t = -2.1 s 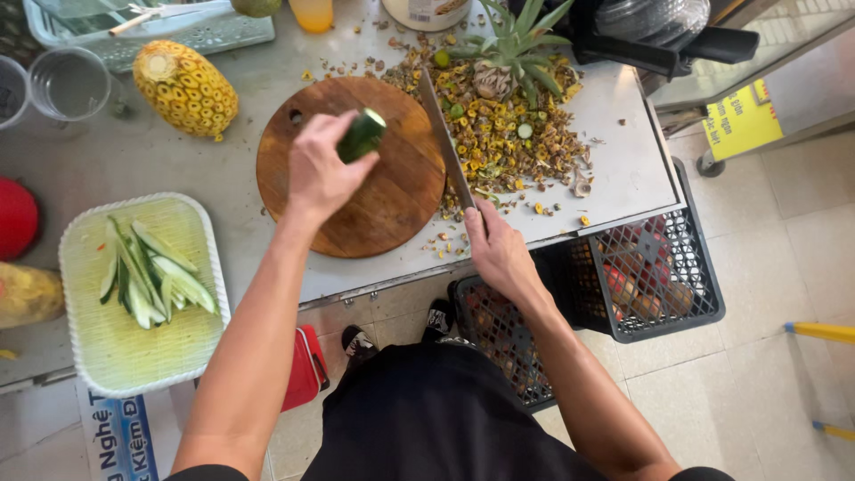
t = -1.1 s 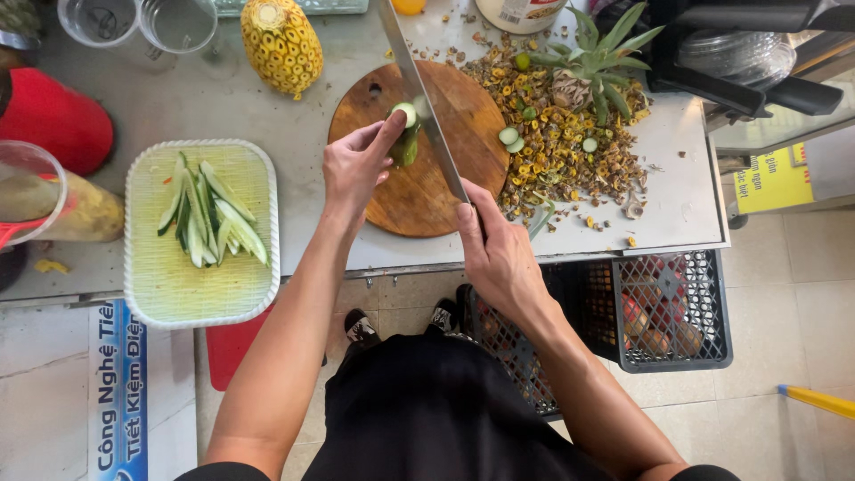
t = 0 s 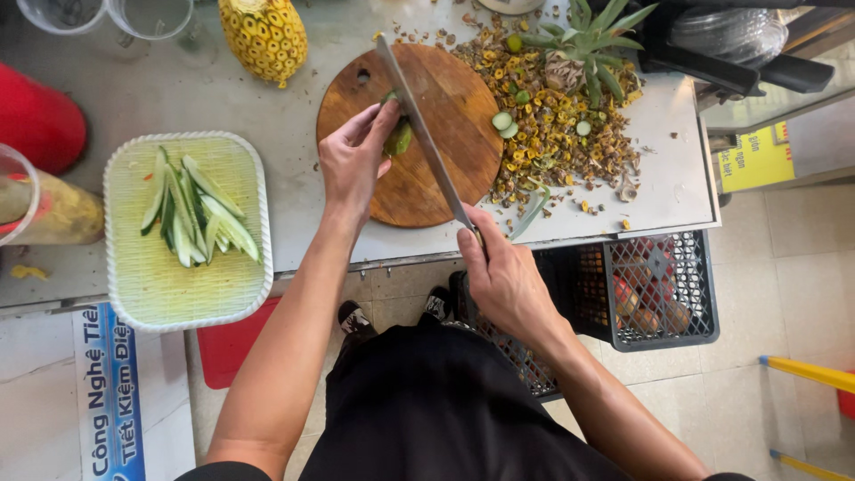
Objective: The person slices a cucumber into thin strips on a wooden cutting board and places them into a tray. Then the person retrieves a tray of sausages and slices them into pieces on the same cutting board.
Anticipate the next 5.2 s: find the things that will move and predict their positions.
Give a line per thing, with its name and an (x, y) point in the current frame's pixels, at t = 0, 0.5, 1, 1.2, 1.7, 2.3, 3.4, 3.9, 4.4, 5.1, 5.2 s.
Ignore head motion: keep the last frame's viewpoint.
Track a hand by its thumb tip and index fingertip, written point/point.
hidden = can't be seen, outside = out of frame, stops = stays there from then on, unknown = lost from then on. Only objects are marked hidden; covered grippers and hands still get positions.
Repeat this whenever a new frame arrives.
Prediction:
long kitchen knife: (427, 144) (425, 153) (425, 172) (418, 155) (427, 154) (415, 183) (418, 189) (420, 178) (421, 190) (430, 197) (436, 193)
cucumber half: (395, 128) (394, 125) (390, 120) (393, 122) (391, 177) (407, 187) (402, 189) (403, 189) stops
cucumber half: hidden hidden (407, 101) (425, 105) (485, 104) stops
left hand: (390, 106)/(387, 105) (388, 105)/(385, 104) (382, 104)/(383, 102) (379, 112)/(382, 106) (390, 165)/(383, 152) (404, 179)/(405, 154) (402, 181)/(399, 157) (399, 186)/(396, 161) stops
right hand: (463, 233)/(461, 206) (455, 228)/(455, 205) (453, 236)/(453, 219) (441, 208)/(444, 203) (449, 214)/(449, 208) (441, 241)/(445, 217) (448, 255)/(449, 234) (448, 236)/(453, 224) (452, 249)/(453, 235) (461, 255)/(460, 242) (461, 247)/(462, 234)

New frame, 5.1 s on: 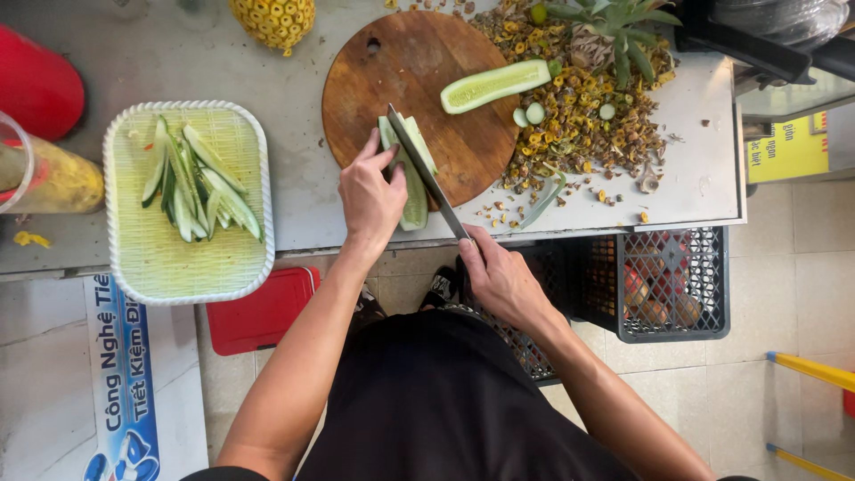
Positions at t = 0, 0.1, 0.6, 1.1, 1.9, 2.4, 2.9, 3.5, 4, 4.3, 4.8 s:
long kitchen knife: (430, 182) (437, 178) (424, 179) (437, 175) (411, 155) (416, 165) (414, 164) (410, 159) (406, 157) (408, 156) (419, 160)
left hand: (397, 167)/(395, 144) (396, 169)/(395, 145) (399, 167)/(398, 146) (400, 178)/(395, 145) (402, 178)/(399, 146) (401, 173)/(395, 146) (401, 176)/(397, 144) (399, 169)/(398, 144) (402, 180)/(398, 143) stops
right hand: (464, 243)/(462, 227) (464, 236)/(464, 220) (459, 244)/(458, 225) (468, 239)/(467, 226) (441, 218)/(441, 205) (450, 233)/(449, 214) (443, 224)/(444, 212) (445, 224)/(446, 211) (432, 217)/(434, 201) (438, 218)/(438, 206) (451, 225)/(452, 209)

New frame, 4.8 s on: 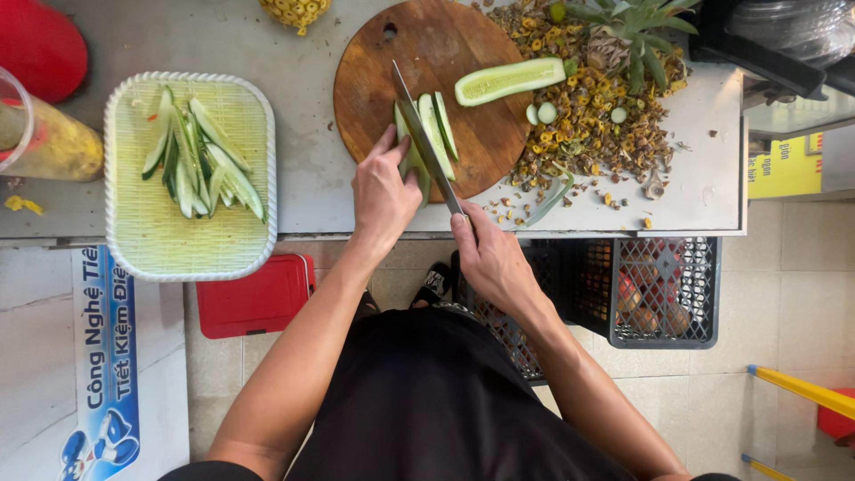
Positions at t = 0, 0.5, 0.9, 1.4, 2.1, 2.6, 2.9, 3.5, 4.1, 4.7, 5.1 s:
long kitchen knife: (427, 150) (430, 165) (432, 166) (419, 151) (434, 159) (434, 172) (422, 152) (417, 148) (419, 142) (424, 144) (433, 168)
right hand: (457, 217)/(457, 202) (463, 236)/(461, 224) (460, 228)/(457, 215) (451, 216)/(449, 207) (462, 223)/(464, 212) (464, 242)/(463, 228) (453, 213)/(453, 202) (447, 217)/(447, 200) (442, 206)/(446, 193) (449, 213)/(453, 196) (461, 239)/(459, 221)

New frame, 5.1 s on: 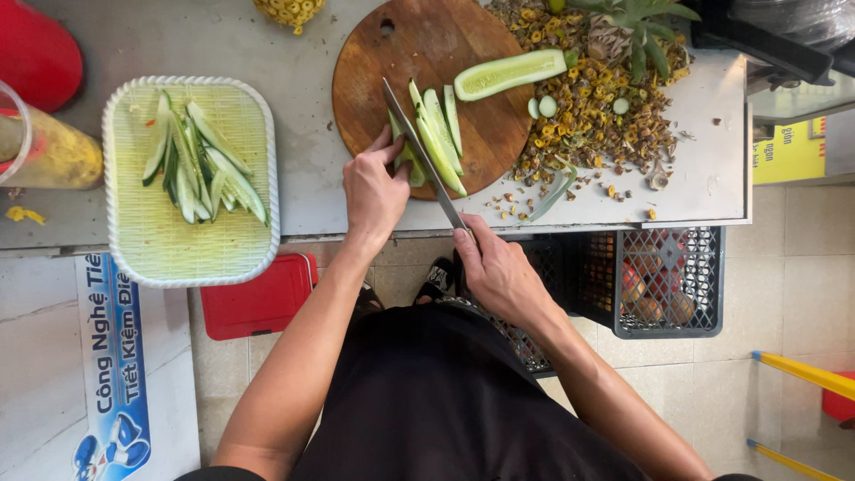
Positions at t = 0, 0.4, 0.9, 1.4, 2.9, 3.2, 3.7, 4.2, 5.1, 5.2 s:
long kitchen knife: (426, 163) (430, 147) (414, 149) (405, 147) (419, 142) (400, 139) (399, 132) (398, 141) stops
cucumber half: (410, 152) (407, 150) (406, 154) (399, 151) (394, 144) (394, 144) (392, 144) (392, 143) (389, 139) (387, 138)
left hand: (403, 165)/(400, 135) (404, 165)/(400, 133) (398, 165)/(397, 135) (392, 166)/(391, 136) (391, 157)/(388, 134) (391, 157)/(390, 132) (389, 161)/(389, 134) (391, 156)/(389, 134) (384, 150)/(382, 144) (381, 149)/(378, 141)
right hand: (460, 233)/(457, 214) (458, 212)/(458, 201) (445, 220)/(445, 209) (428, 212)/(430, 195) (444, 211)/(446, 198) (428, 211)/(433, 197) (426, 199)/(428, 185) (427, 214)/(432, 196) stops

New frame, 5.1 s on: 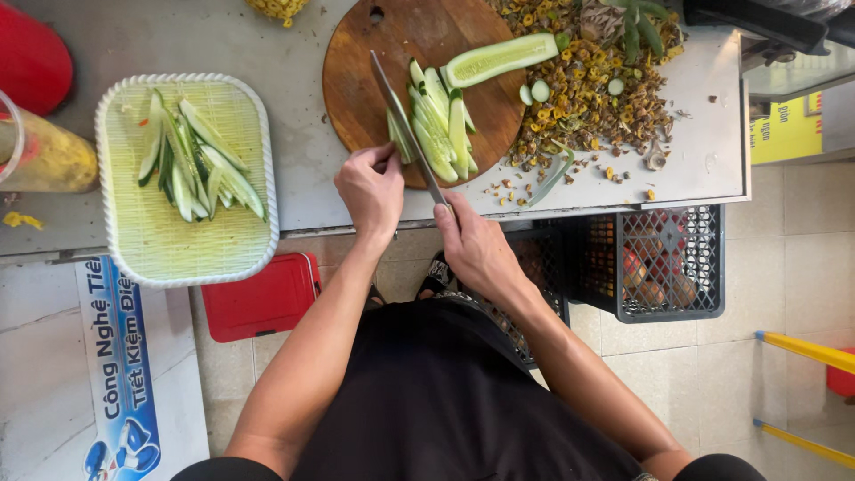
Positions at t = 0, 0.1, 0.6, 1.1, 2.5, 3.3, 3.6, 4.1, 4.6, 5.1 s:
long kitchen knife: (410, 138) (406, 140) (409, 154) (417, 131) (420, 111) (409, 146) (404, 128) (407, 134) (415, 128) (414, 155)
cucumber half: (398, 138) (396, 137) (390, 136) (383, 133) (432, 121) stops
cucumber half: (502, 60) (502, 60) (502, 60) (502, 60) (396, 170) (390, 162) (391, 159) (394, 156) (381, 154) (382, 156)
left hand: (394, 149)/(391, 143) (390, 148)/(388, 140) (387, 145)/(384, 139) (381, 142)/(377, 136) (365, 164)/(394, 143) (391, 147)/(388, 111) stops
right hand: (439, 207)/(442, 192) (436, 211)/(442, 197) (437, 218)/(439, 204) (448, 197)/(448, 186) (454, 171)/(450, 166) (433, 214)/(437, 193) (432, 193)/(433, 184) (437, 204)/(436, 184) (443, 196)/(444, 179) (446, 224)/(447, 207)

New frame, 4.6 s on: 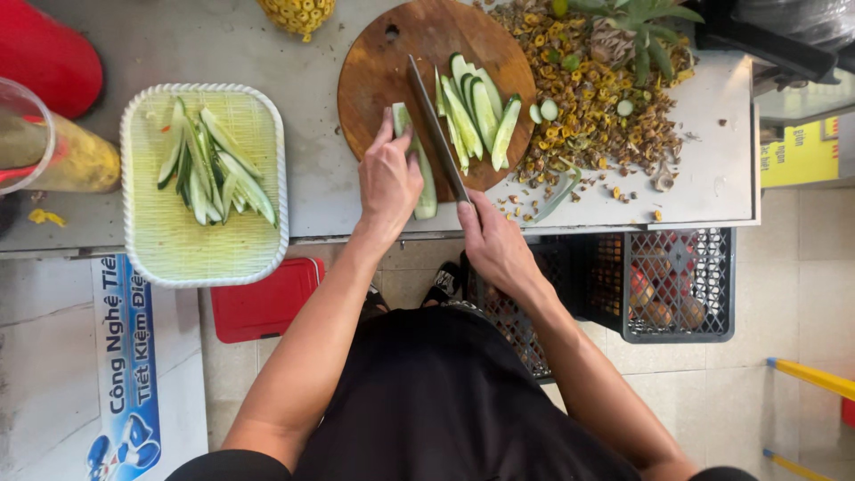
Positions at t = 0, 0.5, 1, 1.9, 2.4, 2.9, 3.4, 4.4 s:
long kitchen knife: (440, 139) (437, 164) (437, 152) (434, 158) (440, 167) (448, 172) (429, 150) (434, 149)
right hand: (462, 205)/(463, 189) (464, 232)/(464, 215) (465, 216)/(468, 202) (460, 223)/(462, 209) (468, 228)/(468, 215) (474, 235)/(475, 218) (457, 215)/(458, 200) (463, 213)/(466, 198)

